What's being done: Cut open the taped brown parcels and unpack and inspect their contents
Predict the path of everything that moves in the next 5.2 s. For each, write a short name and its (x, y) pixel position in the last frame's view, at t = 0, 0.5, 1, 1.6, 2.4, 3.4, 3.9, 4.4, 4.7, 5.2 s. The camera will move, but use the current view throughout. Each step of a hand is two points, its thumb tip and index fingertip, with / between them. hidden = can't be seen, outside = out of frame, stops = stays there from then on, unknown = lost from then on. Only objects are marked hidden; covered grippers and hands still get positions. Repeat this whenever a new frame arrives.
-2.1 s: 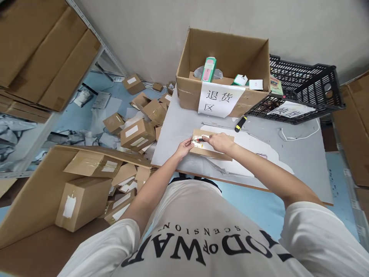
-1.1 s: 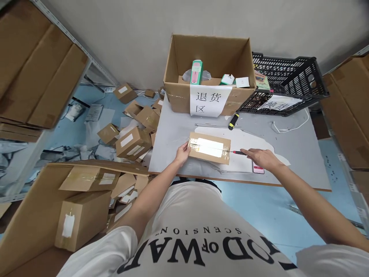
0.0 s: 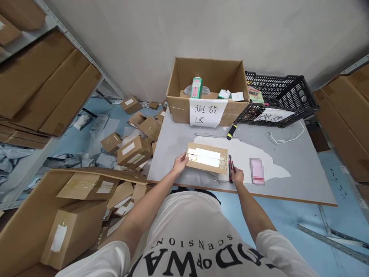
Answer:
red and black utility knife: (231, 168) (231, 171) (231, 171) (231, 171) (231, 171) (231, 171) (231, 165) (228, 161) (229, 157) (232, 164)
left hand: (189, 156)/(188, 152) (181, 147)/(189, 150) (176, 164)/(193, 166) (173, 151)/(182, 156) (181, 147)/(195, 151) unknown
right hand: (231, 168)/(233, 167) (232, 154)/(220, 156) (215, 127)/(209, 137) (228, 133)/(222, 134) (224, 145)/(211, 149) (232, 153)/(231, 154) (229, 171)/(231, 168) (227, 164)/(226, 160) (227, 160)/(228, 157) (233, 169)/(231, 162)

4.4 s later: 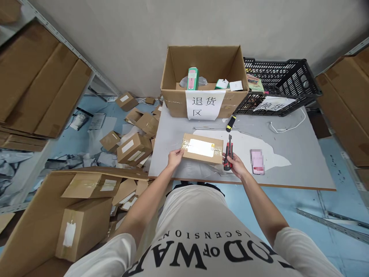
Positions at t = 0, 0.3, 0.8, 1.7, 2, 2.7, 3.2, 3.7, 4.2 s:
red and black utility knife: (228, 154) (229, 149) (232, 156) (236, 164) (241, 165) (192, 145) (211, 146) (238, 151) (245, 152)
left hand: (185, 150)/(185, 149) (185, 151)/(186, 149) (195, 155)/(191, 142) (199, 159)/(188, 143) (198, 158)/(189, 142) (196, 165)/(196, 153) (192, 161)/(196, 152) stops
right hand: (227, 156)/(227, 153) (227, 153)/(228, 150) (233, 161)/(232, 154) (239, 170)/(235, 165) (245, 169)/(241, 163) (201, 147)/(193, 141) (219, 148)/(210, 145) (246, 156)/(237, 149) (247, 160)/(248, 153)

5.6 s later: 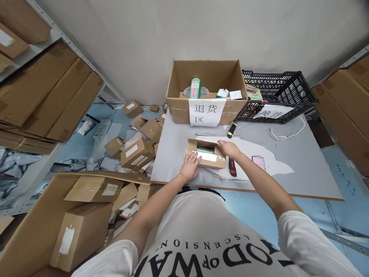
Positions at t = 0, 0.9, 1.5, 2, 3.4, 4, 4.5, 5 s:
left hand: (199, 170)/(202, 157) (184, 165)/(191, 143) (186, 161)/(192, 142) (184, 159)/(192, 142) (192, 159)/(188, 146) (195, 167)/(186, 146) unknown
right hand: (219, 145)/(218, 144) (216, 156)/(216, 144) (222, 176)/(211, 168) (216, 179)/(211, 169) (227, 159)/(227, 152) (213, 157)/(211, 147) (192, 152)/(191, 149) (197, 155)/(194, 153)

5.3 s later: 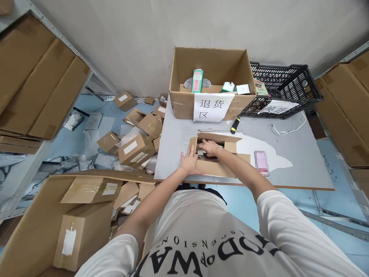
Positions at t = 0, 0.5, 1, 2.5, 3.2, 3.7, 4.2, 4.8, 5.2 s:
small brown taped parcel: (216, 156) (215, 157) (205, 147) (191, 134) stops
green and white product box: (209, 153) (207, 148) (224, 137) (228, 160) (229, 160) stops
left hand: (205, 173)/(198, 157) (206, 170)/(197, 159) (201, 161)/(189, 153) (215, 169)/(216, 158) (225, 168)/(227, 153) (226, 169)/(226, 154) unknown
right hand: (207, 155)/(199, 148) (212, 155)/(207, 146) (224, 147)/(226, 134) (229, 168)/(230, 158) (231, 171)/(231, 158) (238, 149)/(239, 141) (239, 150)/(240, 145) (240, 159)/(241, 155) (241, 161)/(241, 159)

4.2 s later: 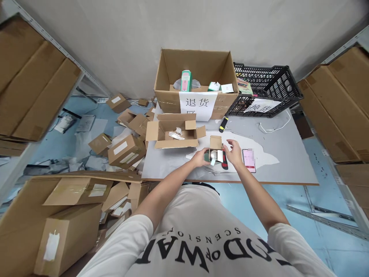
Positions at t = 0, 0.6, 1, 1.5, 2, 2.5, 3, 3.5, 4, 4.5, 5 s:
green and white product box: (214, 154) (215, 153) (215, 154) (215, 153) (214, 152) (213, 152) (215, 152) (210, 157) (222, 157) stops
cream bottle with blue strap lid: (215, 157) (216, 156) (215, 156) (215, 156) (213, 155) (215, 153) (218, 153) (224, 145) (205, 163) (203, 165) (207, 163)
right hand: (223, 147)/(224, 142) (223, 155)/(225, 151) (225, 158)/(226, 155) (213, 157)/(216, 153) (214, 157)/(217, 149) (216, 157)/(217, 148) (225, 154)/(222, 144) (240, 139)/(233, 129) (225, 130)/(211, 131) (216, 149)/(199, 147) (217, 146)/(207, 142)

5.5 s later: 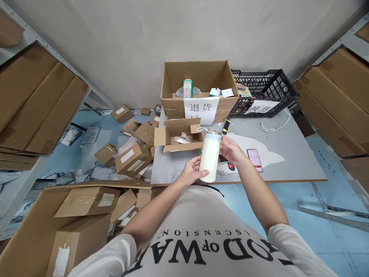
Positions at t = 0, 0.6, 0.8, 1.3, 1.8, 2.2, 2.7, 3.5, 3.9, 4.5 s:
green and white product box: (231, 154) (231, 154) (231, 154) (231, 154) (231, 154) (231, 154) (217, 155) (221, 152) stops
cream bottle with blue strap lid: (210, 156) (209, 162) (210, 159) (212, 165) (217, 167) (230, 148) (231, 148) (225, 153) (222, 154) (221, 153)
left hand: (209, 174)/(207, 159) (202, 173)/(210, 168) (209, 173)/(204, 157) (206, 173)/(215, 167) (210, 172)/(219, 168) (211, 167)/(211, 161) (220, 168)/(212, 149) (225, 164)/(219, 145) (223, 163)/(221, 149) (224, 162)/(221, 149)
right hand: (220, 139)/(213, 138) (220, 147)/(211, 141) (214, 148)/(214, 137) (229, 148)/(224, 135) (223, 151)/(222, 142) (239, 140)/(242, 126) (237, 154)/(242, 136) (225, 160)/(225, 149) (225, 160)/(222, 155) (227, 161)/(223, 158)

